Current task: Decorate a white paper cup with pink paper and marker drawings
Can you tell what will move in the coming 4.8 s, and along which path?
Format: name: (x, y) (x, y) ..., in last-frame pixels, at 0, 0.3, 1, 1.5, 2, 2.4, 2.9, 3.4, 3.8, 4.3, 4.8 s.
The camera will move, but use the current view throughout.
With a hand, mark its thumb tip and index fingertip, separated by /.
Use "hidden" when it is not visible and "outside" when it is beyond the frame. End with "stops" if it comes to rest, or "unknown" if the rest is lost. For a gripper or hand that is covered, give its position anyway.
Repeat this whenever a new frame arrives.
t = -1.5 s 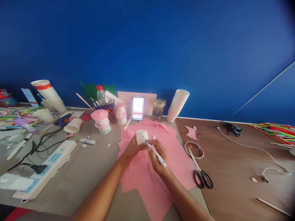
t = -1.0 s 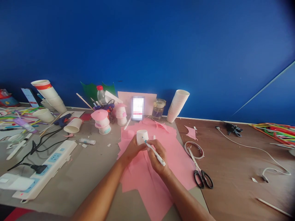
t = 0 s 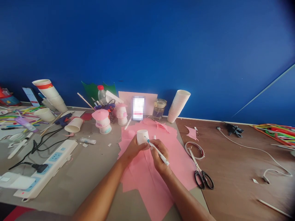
white marker with teal band: (158, 152) (158, 152) (159, 151) (161, 149) (161, 147) (152, 155) (157, 153) stops
left hand: (150, 143)/(147, 138) (151, 143)/(146, 137) (150, 143)/(147, 137) (148, 142)/(146, 135) (143, 137)/(146, 133) (140, 137)/(146, 135) (140, 136)/(143, 134) stops
right hand: (153, 146)/(150, 143) (152, 147)/(149, 143) (154, 144)/(151, 142) (156, 143)/(155, 138) (157, 142)/(156, 133) (147, 150)/(145, 142) (152, 148)/(148, 141) (151, 147)/(148, 145) stops

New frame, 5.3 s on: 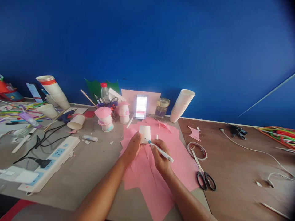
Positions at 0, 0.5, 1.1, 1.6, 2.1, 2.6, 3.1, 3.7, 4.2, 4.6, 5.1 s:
white paper cup: (145, 134) (145, 134) (145, 135) (144, 133) (143, 133) (143, 133) (138, 132) (138, 133) (142, 137) (144, 138) (146, 140)
white marker with teal band: (161, 152) (164, 150) (163, 149) (164, 147) (166, 146) (164, 145) (157, 144) (160, 144) (162, 144) stops
left hand: (141, 133)/(146, 135) (140, 132)/(147, 135) (140, 132)/(146, 134) (137, 130)/(145, 131) (136, 129)/(142, 129) (134, 128)/(143, 130) (134, 129)/(143, 130) (146, 137)/(146, 132) (149, 144)/(146, 135) (149, 144)/(147, 137) (149, 147)/(148, 135)
right hand: (153, 145)/(152, 144) (155, 145)/(153, 145) (155, 143)/(153, 143) (157, 141)/(155, 141) (159, 142)/(157, 143) (159, 140)/(159, 134) (154, 146)/(154, 135) (154, 142)/(156, 134) (157, 142)/(158, 136) stops

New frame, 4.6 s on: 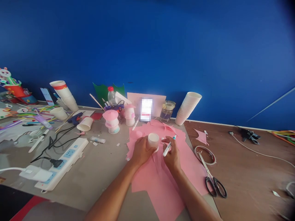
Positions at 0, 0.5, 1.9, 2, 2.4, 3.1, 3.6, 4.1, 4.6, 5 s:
white marker with teal band: (169, 146) (170, 147) (169, 146) (170, 145) (174, 145) (171, 145) (165, 144) (168, 143) (169, 143) (175, 143)
left hand: (155, 147)/(153, 139) (155, 150)/(155, 137) (142, 137)/(143, 134) (141, 137)/(143, 135) (133, 138)/(135, 130) (139, 139)/(141, 133) (145, 140)/(146, 134) (145, 139)/(146, 134) (143, 138)/(144, 135) (141, 137)/(143, 134)

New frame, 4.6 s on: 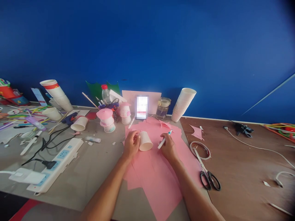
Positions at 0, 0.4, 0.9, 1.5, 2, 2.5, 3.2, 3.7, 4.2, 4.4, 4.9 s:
white paper cup: (145, 141) (145, 141) (145, 141) (145, 141) (145, 141) (145, 141) (145, 141) (145, 141) (145, 141) (145, 141) (136, 140)
white marker with teal band: (165, 139) (170, 140) (162, 144) (172, 141) (172, 141) (168, 143) (166, 142) (166, 143) (166, 143) (167, 141) (161, 145)
small translucent marker cap: hidden (159, 139) (153, 143) (148, 139) (149, 139) (151, 141) (152, 144) (154, 145) (154, 145) (156, 143) (163, 130)
left hand: (139, 135)/(140, 132) (136, 135)/(138, 132) (149, 144)/(152, 142) (144, 140)/(147, 139) (144, 140)/(147, 139) (147, 142)/(150, 141) (150, 144)/(154, 142) (152, 145)/(156, 144) (153, 145)/(157, 144) (152, 147)/(152, 137) (132, 130)/(133, 130)
right hand: (161, 143)/(160, 138) (161, 139)/(165, 136) (155, 142)/(158, 138) (172, 135)/(163, 138) (170, 135)/(162, 139) (165, 137)/(159, 140) (161, 137)/(158, 143) (161, 138)/(158, 144) (160, 139)/(159, 145) (166, 135)/(162, 140) (155, 143)/(153, 136)

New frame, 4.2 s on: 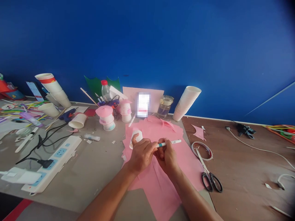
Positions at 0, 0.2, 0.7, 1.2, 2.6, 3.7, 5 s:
white paper cup: (136, 137) (136, 137) (138, 140) (153, 138) (148, 140) (151, 143) (160, 143)
white marker with teal band: (169, 143) (170, 141) (163, 145) (166, 142) (162, 144) (166, 141) (161, 132)
small translucent marker cap: (156, 145) (158, 143) (166, 130) (174, 135) (169, 132) (172, 134) (159, 124)
left hand: (155, 146)/(159, 144) (154, 147)/(155, 137) (133, 129)/(134, 129) (138, 131)/(139, 129) (145, 142)/(143, 128) (150, 146)/(145, 130) (134, 130)/(134, 128)
right hand: (162, 139)/(161, 145) (169, 135)/(164, 140) (157, 143)/(154, 135) (158, 139)/(159, 140) (156, 145)/(156, 137) (159, 142)/(167, 128) (164, 138)/(162, 132)

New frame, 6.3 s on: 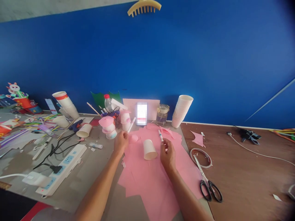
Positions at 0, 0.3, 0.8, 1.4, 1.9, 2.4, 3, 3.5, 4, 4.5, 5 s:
white marker with pink band: (131, 126) (149, 139) (157, 147) (152, 153) (154, 153) (151, 160) (156, 174) (142, 152) (138, 148) (138, 149) (141, 156)
small translucent marker cap: (134, 120) (157, 131) (167, 140) (161, 145) (159, 148) (158, 151) (190, 141) (163, 147) hidden hidden hidden
left hand: (127, 133)/(128, 136) (138, 144)/(141, 150) (150, 155)/(151, 152) (150, 158)/(150, 156) (151, 156)/(150, 165) (151, 157)/(156, 165) (158, 169)/(158, 180) (139, 146)/(140, 146) (132, 141)/(132, 141) (134, 142)/(133, 142) (135, 143)/(138, 144)
right hand: (163, 143)/(161, 140) (163, 142)/(156, 142) (164, 142)/(159, 144) (158, 143)/(157, 148) (160, 142)/(158, 149) (159, 144)/(158, 152) (187, 138)/(180, 146) (159, 146)/(157, 147) (149, 155)/(146, 156) (148, 155)/(144, 155) (140, 164)/(138, 155)

